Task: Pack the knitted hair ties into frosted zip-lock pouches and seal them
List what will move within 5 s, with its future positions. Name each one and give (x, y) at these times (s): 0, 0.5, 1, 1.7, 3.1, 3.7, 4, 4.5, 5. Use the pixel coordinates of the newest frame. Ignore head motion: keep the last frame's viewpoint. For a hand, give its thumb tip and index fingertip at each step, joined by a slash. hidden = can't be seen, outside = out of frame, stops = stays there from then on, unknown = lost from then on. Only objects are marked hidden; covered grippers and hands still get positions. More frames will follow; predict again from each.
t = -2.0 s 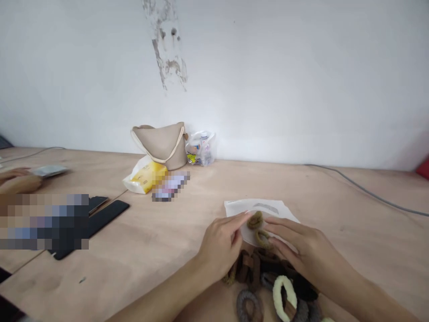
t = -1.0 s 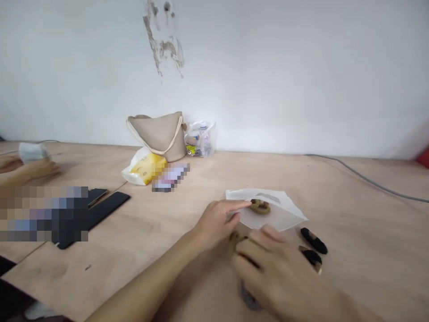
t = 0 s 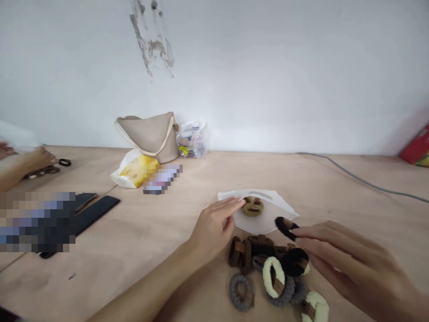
black knitted hair tie: (287, 228) (266, 225) (248, 222) stops
black knitted hair tie: (295, 262) (295, 265) (279, 245) (261, 221) hidden (255, 204) stops
brown knitted hair tie: (245, 256) (245, 256) (245, 256) (245, 256) (244, 241) (238, 267) (238, 267) (238, 267) (238, 262)
left hand: (230, 215)/(247, 202) (231, 217)/(249, 204) (231, 217)/(248, 202) (229, 216)/(245, 200) (225, 217)/(243, 198) (226, 216)/(242, 198) (226, 216)/(242, 198) (223, 213)/(238, 195) (223, 213)/(237, 196)
right hand: (308, 248)/(291, 243) (311, 262)/(291, 256) (272, 237)/(267, 240) (280, 226)/(274, 230) (274, 246)/(243, 241) (277, 230)/(252, 220) (270, 232)/(250, 228) (267, 258)/(252, 267) (250, 270)/(241, 275)

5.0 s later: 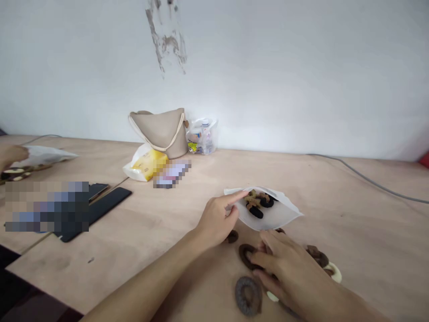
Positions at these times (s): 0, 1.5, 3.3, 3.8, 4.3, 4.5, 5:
brown knitted hair tie: (249, 256) (256, 222) hidden hidden hidden hidden hidden
brown knitted hair tie: (232, 237) (236, 242) (270, 215) (270, 215) (270, 215) hidden hidden
dark olive-brown knitted hair tie: (317, 257) (317, 257) hidden hidden hidden (268, 209) (261, 216)
cream knitted hair tie: (334, 273) (334, 273) (334, 273) (334, 273) (334, 273) (334, 273) (324, 263)
right hand: (261, 265)/(253, 268) (243, 265)/(240, 267) (319, 268)/(299, 253) unknown

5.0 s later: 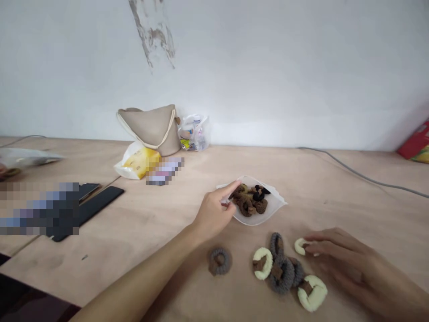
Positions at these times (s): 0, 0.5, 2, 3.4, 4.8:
cream knitted hair tie: (304, 247) (289, 226) (254, 206) stops
gray knitted hair tie: (282, 275) (282, 275) (284, 254) (259, 197) (259, 197)
gray knitted hair tie: (297, 273) (297, 273) (292, 260) hidden hidden
right hand: (325, 261)/(305, 251) (304, 247)/(288, 239) (277, 248)/(274, 251) (263, 231)/(251, 223) unknown

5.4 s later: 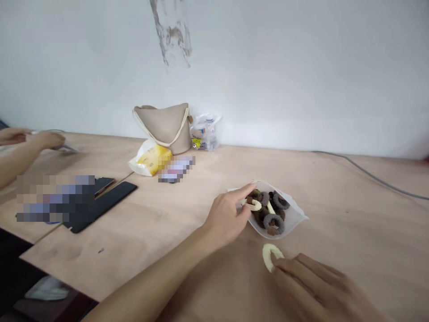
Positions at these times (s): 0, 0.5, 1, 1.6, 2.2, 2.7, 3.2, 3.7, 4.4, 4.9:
frosted zip-lock pouch: (271, 208) (277, 194) (273, 205) (284, 207) (291, 228) (277, 222) (268, 216) (269, 216) (282, 220) (272, 215)
left hand: (245, 206)/(260, 183) (244, 178)/(260, 175) (236, 181)/(234, 191) (248, 179)/(249, 189) (246, 187)/(250, 196) (226, 179)/(233, 183) (279, 225)/(264, 192) (274, 236)/(257, 194) (275, 248)/(275, 228) (332, 255)/(322, 258)
right hand: (292, 281)/(270, 271) (319, 211)/(308, 207) (322, 191)/(314, 203) (319, 185)/(314, 187) (261, 185)/(260, 194) (330, 244)/(317, 212) (262, 243)/(264, 196) (264, 241)/(275, 196) (336, 230)/(325, 221) (319, 234)/(311, 223)

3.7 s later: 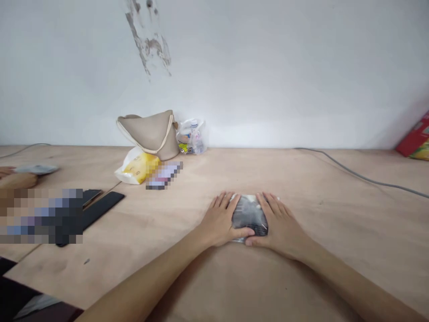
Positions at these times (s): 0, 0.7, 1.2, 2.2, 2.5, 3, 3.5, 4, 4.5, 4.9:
frosted zip-lock pouch: (249, 216) (255, 220) (247, 215) (263, 216) (263, 210) (265, 211) (266, 205) (256, 177) (251, 171) (245, 180)
left hand: (254, 234)/(240, 196) (250, 246)/(249, 227) (299, 248)/(293, 251) (231, 213)/(229, 224) (239, 202)/(238, 215) (230, 208)/(235, 218) (231, 203)/(235, 215) (228, 181)/(232, 183) (230, 176)/(239, 176) (223, 182)/(229, 182)
right hand: (246, 240)/(257, 196) (307, 224)/(301, 216) (291, 230)/(287, 220) (296, 217)/(314, 234) (293, 210)/(293, 223) (288, 224)/(280, 221) (288, 221)/(282, 220) unknown

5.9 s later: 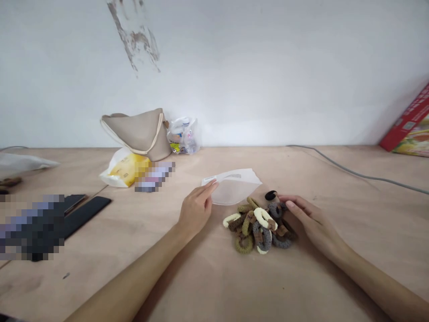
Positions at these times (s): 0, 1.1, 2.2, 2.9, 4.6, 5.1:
frosted zip-lock pouch: (233, 186) (240, 194) (240, 194) (245, 196) stops
brown knitted hair tie: hidden (256, 195) (228, 191) stops
gray knitted hair tie: (276, 208) hidden (282, 199) hidden (227, 199) hidden
gray knitted hair tie: hidden hidden (299, 235) (303, 228) (232, 200) hidden
cream knitted hair tie: (265, 218) (265, 218) (265, 218) (265, 218) (280, 267) (229, 201)
left hand: (208, 195)/(221, 184) (216, 201)/(232, 183) (212, 200)/(227, 180) (216, 202)/(231, 182) stops
right hand: (287, 202)/(277, 200) (268, 209)/(257, 204) (288, 205)/(283, 199) (306, 246)/(294, 234) (286, 284)/(277, 291) (273, 227)/(260, 223)

